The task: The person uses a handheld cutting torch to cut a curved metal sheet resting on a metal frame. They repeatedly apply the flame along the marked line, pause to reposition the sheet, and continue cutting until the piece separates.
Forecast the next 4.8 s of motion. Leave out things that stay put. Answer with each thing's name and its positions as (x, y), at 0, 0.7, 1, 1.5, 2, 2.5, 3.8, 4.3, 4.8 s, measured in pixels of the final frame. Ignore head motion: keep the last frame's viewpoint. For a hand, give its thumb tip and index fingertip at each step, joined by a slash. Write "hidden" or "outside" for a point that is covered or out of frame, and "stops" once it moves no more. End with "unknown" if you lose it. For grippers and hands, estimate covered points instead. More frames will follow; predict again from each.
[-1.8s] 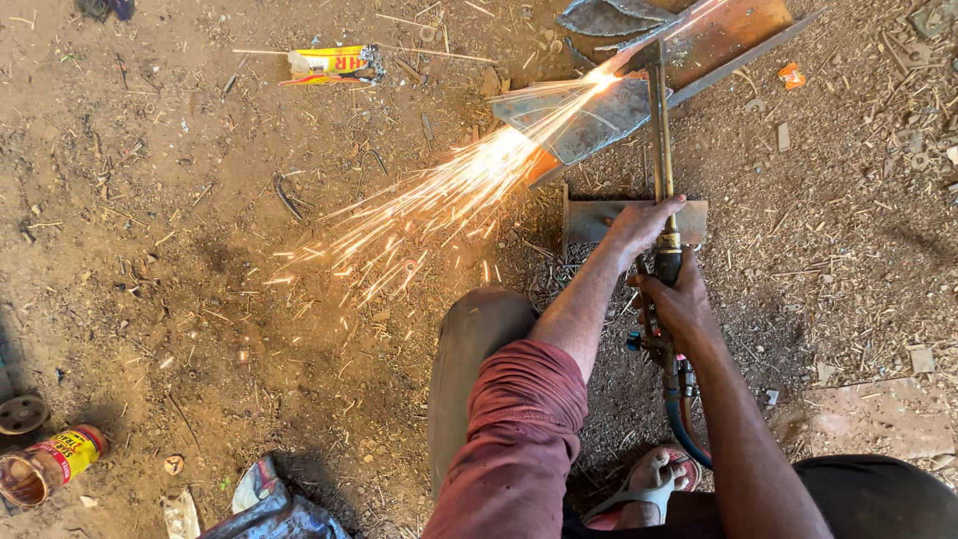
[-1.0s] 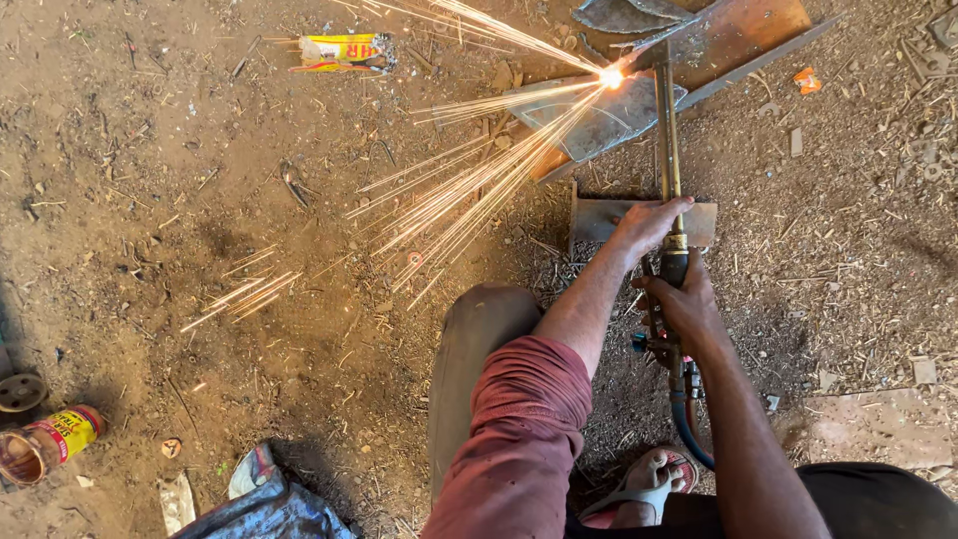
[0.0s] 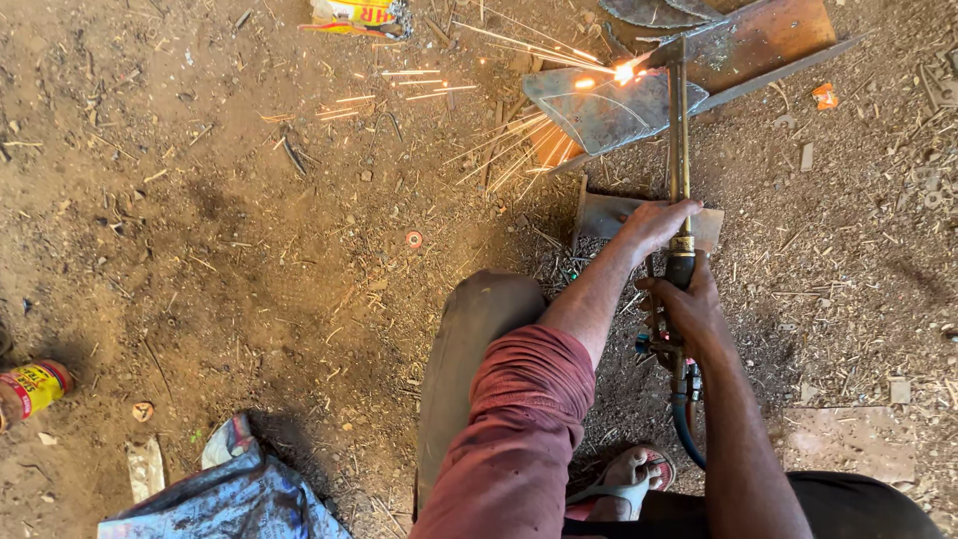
brass cutting torch with hoses: (681, 222) (680, 219) (681, 220) (681, 220) (679, 221) (679, 221) (675, 222) (674, 221) (700, 232)
left hand: (697, 206)/(688, 220) (698, 206)/(689, 222) (698, 207)/(688, 225) (697, 208)/(689, 223) (696, 209)/(688, 221) (695, 208)/(689, 226) (690, 211)/(685, 224) (689, 213)/(685, 226) (724, 221)/(710, 237)

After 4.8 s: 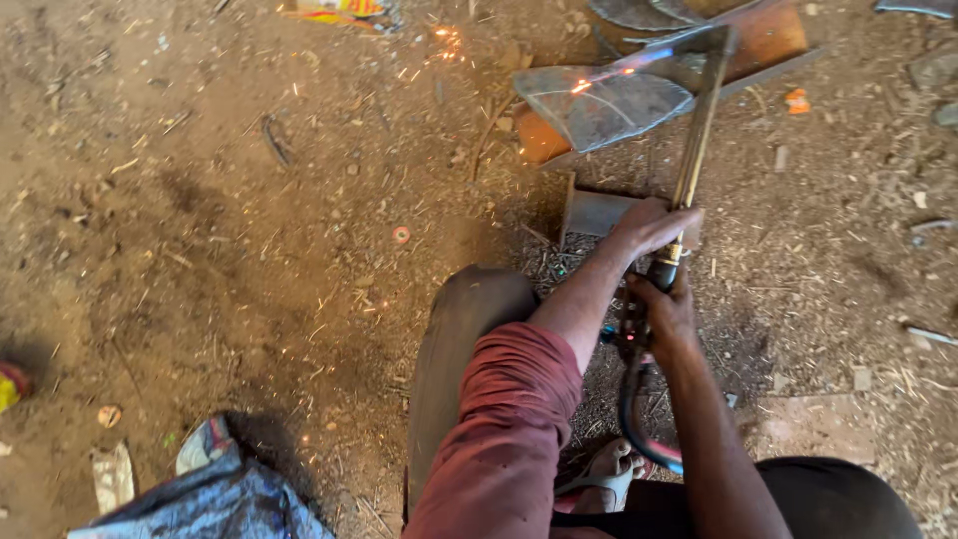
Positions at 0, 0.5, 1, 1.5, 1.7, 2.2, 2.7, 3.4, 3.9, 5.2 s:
brass cutting torch with hoses: (675, 229) (683, 266) (627, 231) (622, 230) (620, 230) (615, 229) (611, 225) stops
left hand: (697, 219)/(684, 234) (701, 270)/(676, 268) (638, 207)/(637, 244) (475, 193)/(491, 224) (515, 169)/(519, 201) (637, 205)/(626, 237) (630, 212)/(611, 230) stops
right hand: (630, 281)/(649, 261) (620, 312)/(644, 301) (601, 299)/(633, 265) (560, 273)/(575, 246) (539, 266)/(553, 238) (587, 294)/(616, 267) (582, 285)/(608, 260) (585, 288)/(616, 262) (582, 285)/(631, 256) (581, 288)/(627, 258)

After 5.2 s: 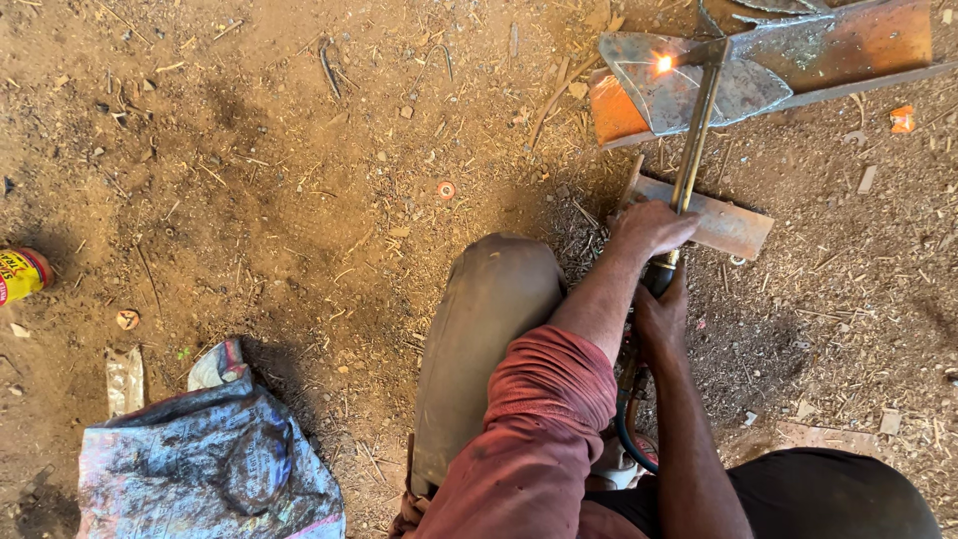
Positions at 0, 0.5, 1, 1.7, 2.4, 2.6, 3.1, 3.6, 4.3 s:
brass cutting torch with hoses: (675, 220) (672, 217) (668, 215) (665, 214) (662, 213) stops
left hand: (697, 216)/(672, 232) (697, 212)/(669, 224) (687, 216)/(668, 223) (693, 212)/(668, 229) (682, 210)/(662, 221) (682, 205)/(662, 224) (675, 209)/(656, 227) stops
right hand: (631, 284)/(683, 263) (626, 279)/(664, 258) (624, 278)/(659, 261) (624, 280)/(654, 264) (623, 284)/(658, 260) (625, 284)/(666, 258) (624, 284)/(673, 253) (624, 283)/(670, 254) (624, 284)/(647, 259)

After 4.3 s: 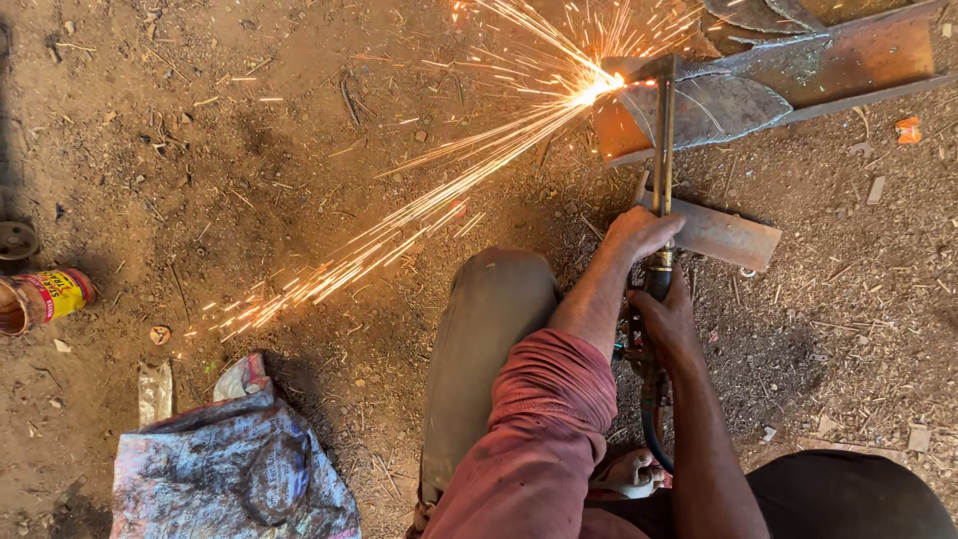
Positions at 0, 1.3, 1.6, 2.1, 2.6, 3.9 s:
brass cutting torch with hoses: (660, 226) (657, 227) (702, 239) (728, 262) (747, 243) outside
left hand: (678, 221)/(661, 237) (674, 218)/(665, 243) (725, 237)/(706, 251) (752, 272)/(713, 275) (762, 260)/(744, 255) (697, 248)/(712, 208)
right hand: (630, 297)/(654, 273) (628, 296)/(650, 272) (647, 292)/(676, 268) (661, 303)/(692, 288) (668, 294)/(704, 276) (917, 376)/outside

